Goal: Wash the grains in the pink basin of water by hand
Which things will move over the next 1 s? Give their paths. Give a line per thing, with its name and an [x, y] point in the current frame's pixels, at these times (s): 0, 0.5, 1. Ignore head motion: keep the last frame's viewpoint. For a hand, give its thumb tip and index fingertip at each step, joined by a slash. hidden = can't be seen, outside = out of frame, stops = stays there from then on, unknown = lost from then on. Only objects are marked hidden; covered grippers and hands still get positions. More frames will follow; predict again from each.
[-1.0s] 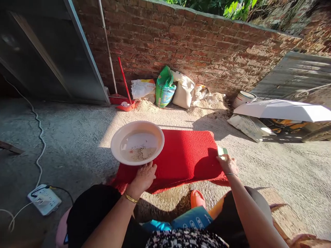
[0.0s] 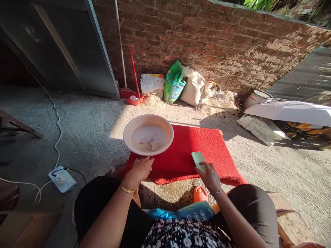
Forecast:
pale green scrub brush: [199, 162] [186, 160] [186, 160]
left hand: [149, 166]/[153, 162] [126, 146]/[126, 143] [135, 141]/[136, 138]
right hand: [196, 168]/[199, 164] [184, 167]/[186, 163] [184, 167]/[187, 163]

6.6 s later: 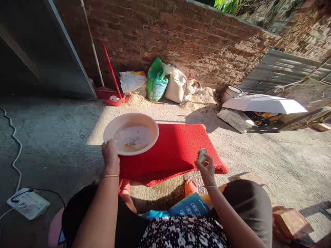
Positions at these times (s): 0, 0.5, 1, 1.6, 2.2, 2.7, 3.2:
pale green scrub brush: [202, 157] [167, 152] [202, 151] [175, 150] [184, 143] [183, 141] [198, 137]
right hand: [196, 161]/[202, 155] [166, 159]/[167, 152] [197, 155]/[202, 152] [173, 156]/[175, 150] [180, 146]/[184, 144] [180, 146]/[183, 142] [194, 141]/[198, 139]

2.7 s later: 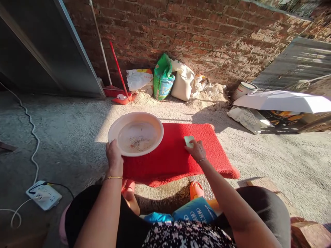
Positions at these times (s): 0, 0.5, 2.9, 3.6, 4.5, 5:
pale green scrub brush: [189, 142] [206, 139] [204, 128] [173, 134] [166, 130] [173, 124]
left hand: [116, 140]/[116, 138] [115, 140]/[115, 139] [144, 131]/[142, 130] [147, 134]/[147, 131] [150, 131]/[149, 129] [150, 131]/[151, 128]
right hand: [186, 147]/[189, 143] [201, 142]/[206, 140] [200, 131]/[202, 130] [169, 138]/[171, 135] [164, 134]/[165, 131] [173, 128]/[172, 125]

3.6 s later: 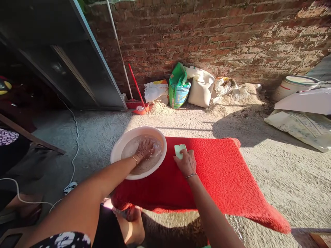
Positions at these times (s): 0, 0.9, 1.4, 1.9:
pale green scrub brush: [180, 152] [172, 146] [182, 138] [245, 148]
right hand: [175, 156]/[179, 153] [170, 152]/[171, 147] [181, 143]/[182, 139] [234, 150]/[239, 148]

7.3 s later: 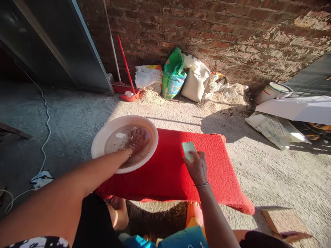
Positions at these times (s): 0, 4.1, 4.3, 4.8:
pale green scrub brush: [189, 152] [205, 177] [172, 171] [181, 170]
right hand: [185, 156]/[189, 152] [199, 184]/[203, 178] [169, 181]/[172, 174] [175, 178]/[181, 171]

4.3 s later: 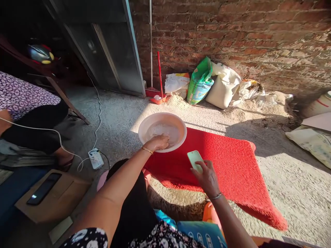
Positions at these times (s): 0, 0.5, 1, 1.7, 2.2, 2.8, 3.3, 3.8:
pale green scrub brush: [196, 161] [204, 163] [180, 168] [170, 167] [208, 177] [219, 203] [210, 197] [250, 221]
left hand: [166, 144]/[168, 142] [173, 143]/[173, 143] [180, 150]/[179, 146] [180, 152]/[177, 147] stops
right hand: [193, 167]/[195, 164] [198, 169]/[204, 165] [175, 169]/[179, 164] [167, 176]/[172, 170] [202, 184]/[208, 180] [210, 206]/[224, 201] [209, 202]/[215, 194] [234, 211]/[246, 220]

